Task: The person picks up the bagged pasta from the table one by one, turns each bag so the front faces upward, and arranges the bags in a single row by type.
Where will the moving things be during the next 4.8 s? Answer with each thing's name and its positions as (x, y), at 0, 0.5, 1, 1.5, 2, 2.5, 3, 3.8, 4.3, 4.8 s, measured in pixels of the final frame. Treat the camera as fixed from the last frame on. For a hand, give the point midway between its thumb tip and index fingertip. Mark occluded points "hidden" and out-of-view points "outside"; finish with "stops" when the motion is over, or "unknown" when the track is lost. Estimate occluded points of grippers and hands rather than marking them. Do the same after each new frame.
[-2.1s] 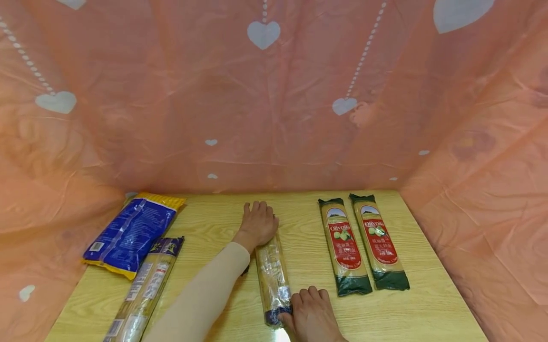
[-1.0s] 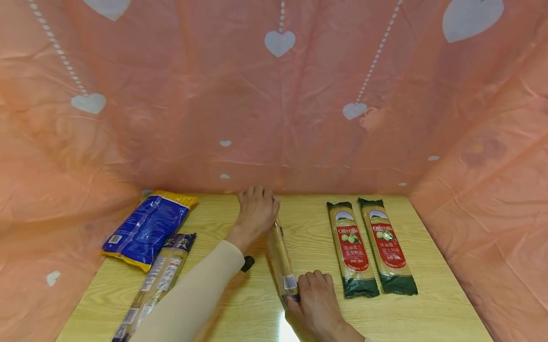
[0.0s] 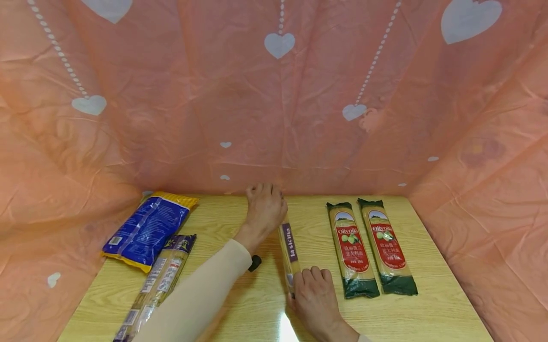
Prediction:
La Sicilia spaghetti bag with purple label: (289, 247) (289, 248) (288, 250) (285, 252) (286, 252) (298, 252) (298, 254) (298, 255) (299, 256) (303, 251)
left hand: (277, 194) (282, 197) (283, 198) (280, 200) (274, 198) (280, 204) (282, 209) (289, 245) (293, 265) (298, 260)
right hand: (294, 289) (288, 298) (295, 287) (287, 288) (289, 289) (304, 287) (306, 287) (296, 284) unknown

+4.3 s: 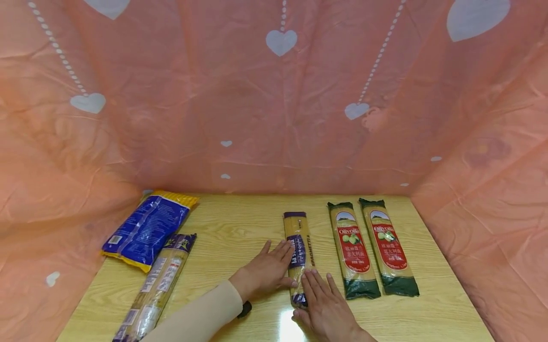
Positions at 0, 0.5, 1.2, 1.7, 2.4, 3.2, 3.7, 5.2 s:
La Sicilia spaghetti bag with purple label: (300, 256) (304, 252) (314, 245) stops
clear spaghetti bag with dark patterned ends: (158, 287) (158, 287) (158, 287) (158, 287) (158, 287) (158, 287) (162, 286) (226, 249)
left hand: (293, 265) (299, 260) (308, 253) unknown

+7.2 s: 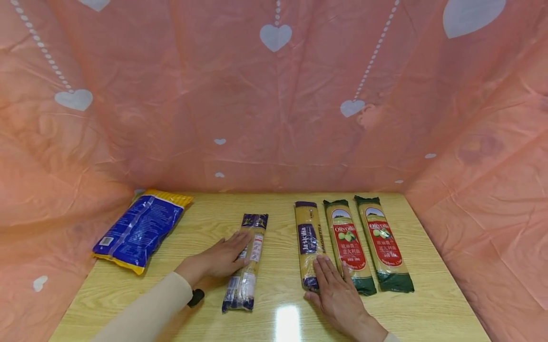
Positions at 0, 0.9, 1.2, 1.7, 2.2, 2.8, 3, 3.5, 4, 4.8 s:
clear spaghetti bag with dark patterned ends: (246, 260) (268, 278) (268, 280) (269, 278) (270, 266) (269, 256) (269, 252) stops
left hand: (248, 246) (261, 254) (263, 230) (264, 229) (264, 212) (258, 203) (256, 202) (262, 198) (256, 200) (257, 199)

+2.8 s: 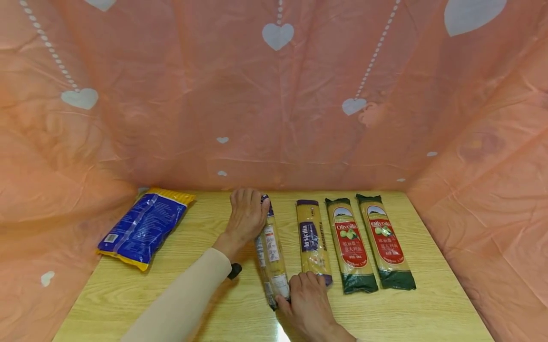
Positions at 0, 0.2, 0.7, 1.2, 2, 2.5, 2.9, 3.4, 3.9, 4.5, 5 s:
clear spaghetti bag with dark patterned ends: (271, 253) (271, 249) (275, 245) (274, 245) (273, 245) (272, 246) (274, 243) (273, 243) (274, 238) (276, 235) (279, 240)
right hand: (283, 296) (283, 291) (285, 284) (283, 282) (274, 288) (284, 289) (278, 289) (276, 285) (281, 281) (283, 273) (284, 274)

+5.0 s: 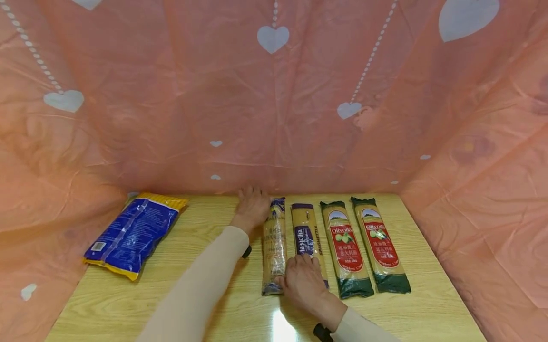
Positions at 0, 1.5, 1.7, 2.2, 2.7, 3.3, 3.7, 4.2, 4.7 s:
blue pasta bag with yellow ends: (134, 235) (134, 235) (134, 235) (134, 235) (134, 235) (137, 235) (143, 237) (166, 242) (197, 253)
left hand: (264, 198) (269, 232) (269, 240) (247, 235) (148, 213) (133, 227) (137, 228) (152, 237) (182, 249)
right hand: (280, 280) (279, 267) stops

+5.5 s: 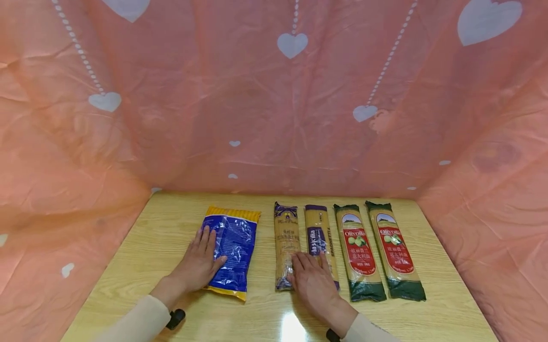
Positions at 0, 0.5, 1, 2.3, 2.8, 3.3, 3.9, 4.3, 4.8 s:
blue pasta bag with yellow ends: (227, 252) (229, 256) (230, 261) (229, 264) (228, 263) (230, 255) (246, 246) (262, 246) (260, 247)
right hand: (287, 265) (287, 266) (274, 286) (258, 296) (257, 298) (256, 296) (273, 281) (276, 285) (267, 284)

